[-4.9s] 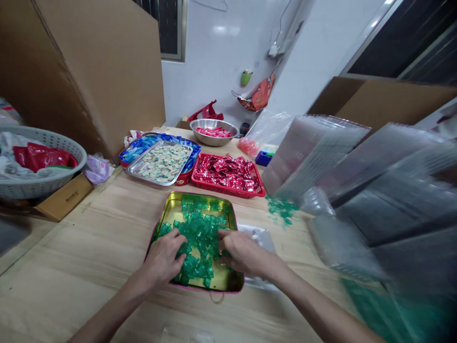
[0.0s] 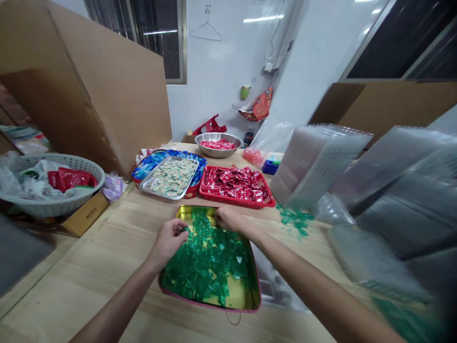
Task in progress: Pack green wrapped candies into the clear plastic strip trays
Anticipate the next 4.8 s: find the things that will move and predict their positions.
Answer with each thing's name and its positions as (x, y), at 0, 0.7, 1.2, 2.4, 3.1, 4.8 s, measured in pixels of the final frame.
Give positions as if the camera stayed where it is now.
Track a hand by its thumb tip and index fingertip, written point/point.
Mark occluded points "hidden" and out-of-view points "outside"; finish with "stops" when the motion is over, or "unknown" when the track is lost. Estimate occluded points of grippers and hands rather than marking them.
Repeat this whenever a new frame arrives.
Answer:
left hand: (190, 233)/(190, 227) (205, 239)/(208, 225) (174, 260)/(179, 261) (194, 243)/(195, 247) (203, 238)/(204, 236) (207, 232)/(200, 233)
right hand: (223, 222)/(220, 222) (291, 223)/(288, 224) (212, 249)/(205, 253) (296, 213)/(291, 213) (213, 237)/(209, 237) (215, 234)/(216, 236)

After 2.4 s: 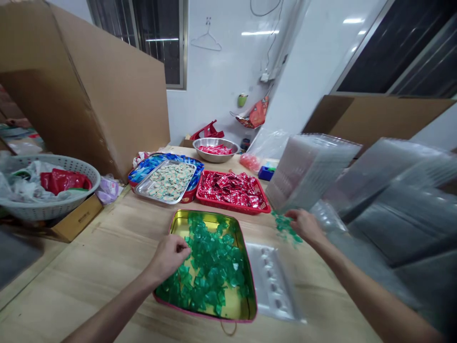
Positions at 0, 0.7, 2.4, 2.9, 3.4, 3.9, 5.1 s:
pile of green wrapped candies: (208, 262) (208, 262) (208, 262) (198, 263) (197, 262) (206, 249) (217, 256)
left hand: (189, 248)/(190, 253) (199, 244)/(199, 241) (203, 238)/(196, 239) (185, 221)/(185, 226) (166, 215)/(175, 225) (164, 217)/(174, 224) (208, 267)/(222, 248)
right hand: (290, 219)/(285, 219) (209, 242)/(205, 242) (211, 240)/(212, 241) (195, 271)/(193, 279) (215, 239)/(211, 244) (181, 301)/(180, 309) (265, 224)/(264, 227)

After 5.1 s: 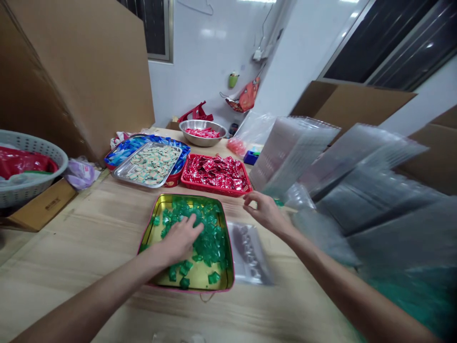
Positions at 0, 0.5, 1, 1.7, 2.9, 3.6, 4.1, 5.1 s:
pile of green wrapped candies: (199, 236) (190, 237) (193, 226) (190, 232) (192, 223) (191, 234) (189, 237) (187, 233)
left hand: (191, 247)/(205, 229) (168, 253)/(172, 227) (194, 235)/(188, 207) (172, 278)/(181, 244) (187, 198)/(186, 201) (168, 238)/(178, 230) (169, 230)/(174, 226) (196, 263)/(188, 261)
right hand: (247, 205)/(245, 207) (227, 250)/(207, 227) (195, 235)/(198, 207) (219, 279)/(199, 251) (196, 197)/(195, 201) (206, 217)/(202, 213) (204, 225)/(197, 219) (197, 277)/(194, 244)

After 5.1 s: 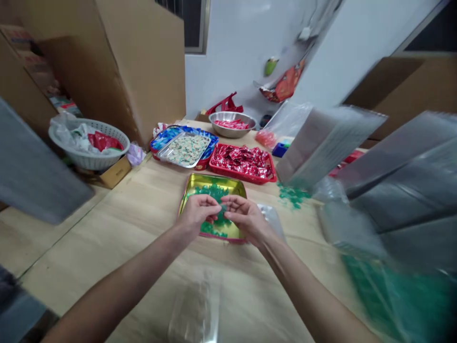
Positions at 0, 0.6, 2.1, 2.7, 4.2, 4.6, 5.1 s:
green wrapped candy: (223, 208) (209, 297) (203, 288) stops
green wrapped candy: hidden hidden hidden hidden (206, 307) (204, 307) (202, 297)
left hand: (223, 210)/(218, 210) (206, 295)/(201, 289) (202, 271)/(207, 278) (204, 264)/(201, 270) (204, 312)/(198, 295) (204, 299)/(200, 290) (200, 297)/(205, 298)
right hand: (223, 218)/(222, 201) (211, 289)/(215, 275) (225, 244)/(218, 242) (225, 231)/(223, 233) (204, 325)/(213, 298) (206, 306)/(210, 292) (211, 297)/(207, 304)

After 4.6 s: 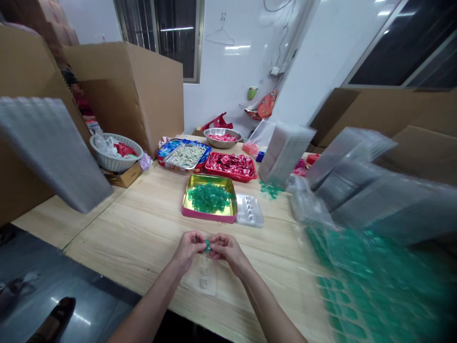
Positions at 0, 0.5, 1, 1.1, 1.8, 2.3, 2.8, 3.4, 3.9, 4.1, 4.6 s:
green wrapped candy: hidden hidden hidden hidden hidden hidden (212, 239) (209, 259) (207, 258) stops
left hand: (207, 246)/(204, 242) (204, 250)/(208, 250) (204, 254)/(208, 255) (204, 253)/(208, 254) (207, 226)/(206, 229) (201, 227)/(198, 231) (213, 240)/(211, 237) (209, 257)/(207, 255) (201, 257)/(206, 261) (203, 254)/(206, 260) (203, 236)/(203, 243)
right hand: (209, 246)/(211, 243) (212, 251)/(210, 255) (218, 237)/(213, 241) (222, 217)/(216, 218) (223, 211)/(218, 210) (217, 208)/(214, 207) (213, 238)/(213, 235) (207, 260)/(210, 258) (212, 250)/(210, 252) (218, 213)/(213, 212) (216, 216)/(211, 213)

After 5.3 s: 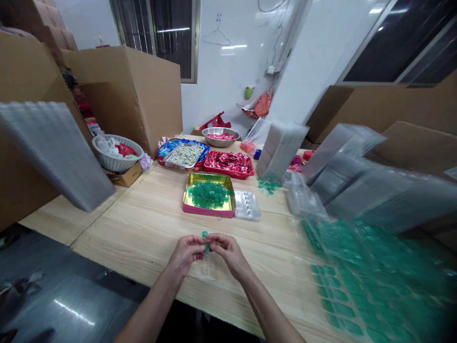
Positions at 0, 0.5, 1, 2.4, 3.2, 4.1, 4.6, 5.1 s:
green wrapped candy: (207, 247) (205, 257) stops
green wrapped candy: hidden hidden hidden (208, 254) (208, 255) (206, 258) (204, 260) (205, 268)
left hand: (207, 248)/(202, 244) (203, 258)/(204, 256) (201, 251)/(204, 259) (209, 257)/(208, 253) (208, 259)/(204, 253) (204, 257)/(202, 253) (204, 261)/(201, 254) (203, 265)/(203, 259)
right hand: (208, 245)/(205, 239) (208, 258)/(207, 258) (217, 228)/(212, 228) (208, 260)/(210, 248) (206, 262)/(214, 258) (208, 255)/(211, 255) (207, 258)/(208, 255) (210, 268)/(211, 266)

